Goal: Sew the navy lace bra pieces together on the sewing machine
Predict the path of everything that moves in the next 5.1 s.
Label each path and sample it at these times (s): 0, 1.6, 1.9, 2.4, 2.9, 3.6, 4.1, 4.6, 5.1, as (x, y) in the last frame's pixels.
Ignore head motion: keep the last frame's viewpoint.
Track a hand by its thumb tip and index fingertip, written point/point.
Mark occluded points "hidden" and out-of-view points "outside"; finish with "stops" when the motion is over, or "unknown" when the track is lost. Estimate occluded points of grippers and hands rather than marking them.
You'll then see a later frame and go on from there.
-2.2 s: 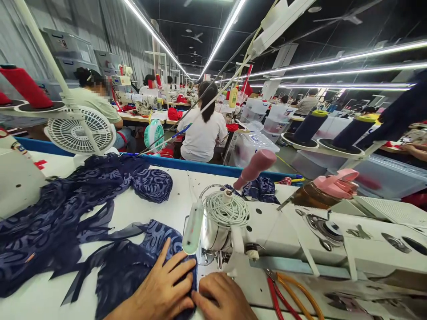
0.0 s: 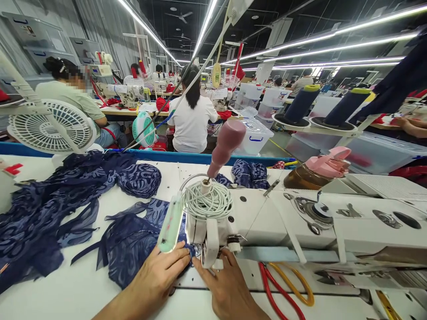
navy lace bra with joined cups: (143, 238) hidden (124, 248) (123, 255) outside (187, 310) (186, 307) (186, 307) (190, 304)
right hand: (213, 281)/(195, 258) (220, 276)/(200, 270) (221, 273)/(201, 274) (191, 291)/(182, 298) outside outside/(198, 309) (192, 277)/(197, 278) (193, 269)/(198, 275) (227, 290)/(224, 275)

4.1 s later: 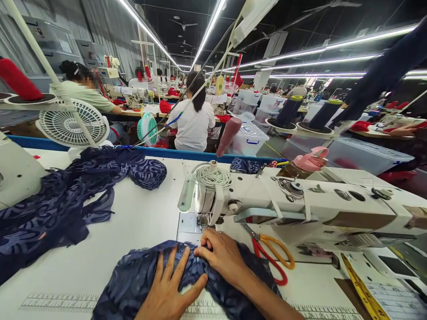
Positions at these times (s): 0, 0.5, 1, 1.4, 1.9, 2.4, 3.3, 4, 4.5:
navy lace bra with joined cups: (193, 268) (194, 267) (198, 262) (198, 260) (197, 259) (198, 260) (196, 258) (202, 259) (233, 317)
left hand: (199, 309)/(206, 276) outside/(205, 275) (177, 250)/(180, 236) (157, 244)/(170, 239) (161, 241)/(173, 235) (167, 242)/(174, 232) (173, 260)/(188, 240) (168, 316)/(181, 288) (159, 259)/(170, 258)
right hand: (198, 247)/(202, 247) (199, 241)/(204, 244) (227, 252)/(224, 243) (232, 247)/(228, 243) (231, 247)/(227, 239) (231, 249)/(224, 239) (218, 271)/(208, 250) (237, 309)/(226, 289) (308, 297)/(282, 280)

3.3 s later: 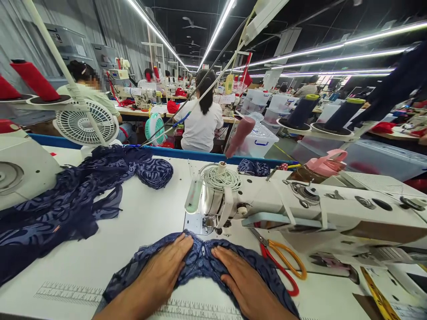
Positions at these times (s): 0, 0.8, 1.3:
navy lace bra with joined cups: (202, 260) (207, 262) outside
left hand: (179, 260)/(193, 241) (173, 318)/(186, 290) (165, 259)/(175, 259)
right hand: (224, 276)/(214, 253) (244, 318)/(233, 296) (324, 313)/(294, 292)

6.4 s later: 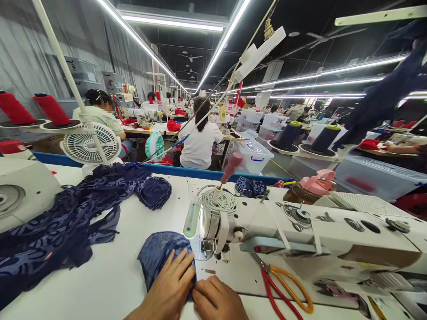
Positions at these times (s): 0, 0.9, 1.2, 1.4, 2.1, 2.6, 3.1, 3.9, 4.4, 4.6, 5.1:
navy lace bra cup piece: (164, 255) (177, 237) (175, 237) (175, 237) (174, 236) (176, 237) (176, 237) (175, 233) stops
small dark fabric strip: hidden hidden hidden hidden (218, 319) (204, 279) (203, 274) (202, 268) hidden hidden hidden
left hand: (185, 279)/(198, 271) (185, 263)/(200, 269) (179, 268)/(198, 269) (178, 271)/(198, 270) (179, 269)/(200, 269) (205, 278)/(200, 286) (199, 270)/(194, 276) (196, 254)/(196, 264) (195, 259)/(195, 267) stops

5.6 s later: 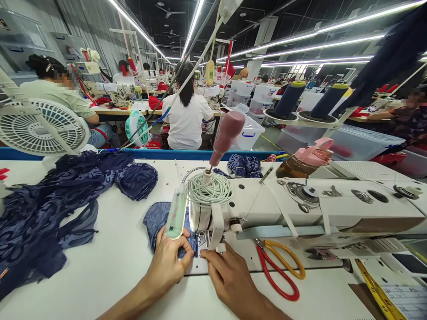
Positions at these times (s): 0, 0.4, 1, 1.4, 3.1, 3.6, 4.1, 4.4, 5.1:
navy lace bra cup piece: (165, 225) (164, 224) (163, 225) (164, 224) (164, 221) (164, 215) (164, 211) stops
left hand: (188, 247)/(188, 255) (186, 246)/(189, 251) (186, 259)/(195, 253) (184, 257)/(194, 253) (185, 251)/(195, 246) (181, 242)/(195, 235) (179, 244)/(197, 234) (173, 244)/(197, 234) (170, 243)/(196, 233)

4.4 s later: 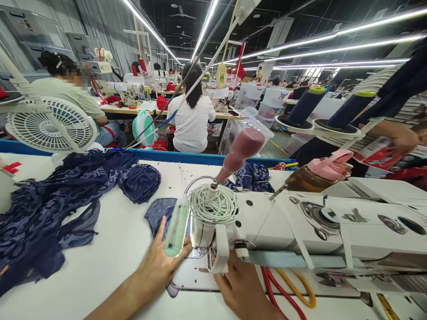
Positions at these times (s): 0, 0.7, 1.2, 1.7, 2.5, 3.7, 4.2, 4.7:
navy lace bra cup piece: (164, 218) (164, 217) (164, 221) (163, 221) (154, 229) (169, 287) (171, 292) (165, 307)
scissors with red and yellow handles: (286, 287) (286, 287) (286, 287) (286, 287) (286, 287) (272, 284) hidden hidden
left hand: (172, 254)/(197, 246) (169, 252)/(197, 244) (175, 253)/(196, 252) (169, 258)/(197, 251) (172, 253)/(182, 256) (174, 304)/(179, 317) (179, 304)/outside outside
right hand: (223, 266)/(216, 269) (226, 256)/(216, 255) (227, 256)/(216, 250) (230, 264)/(218, 254) (221, 264)/(216, 271) (295, 296)/(279, 278) unknown

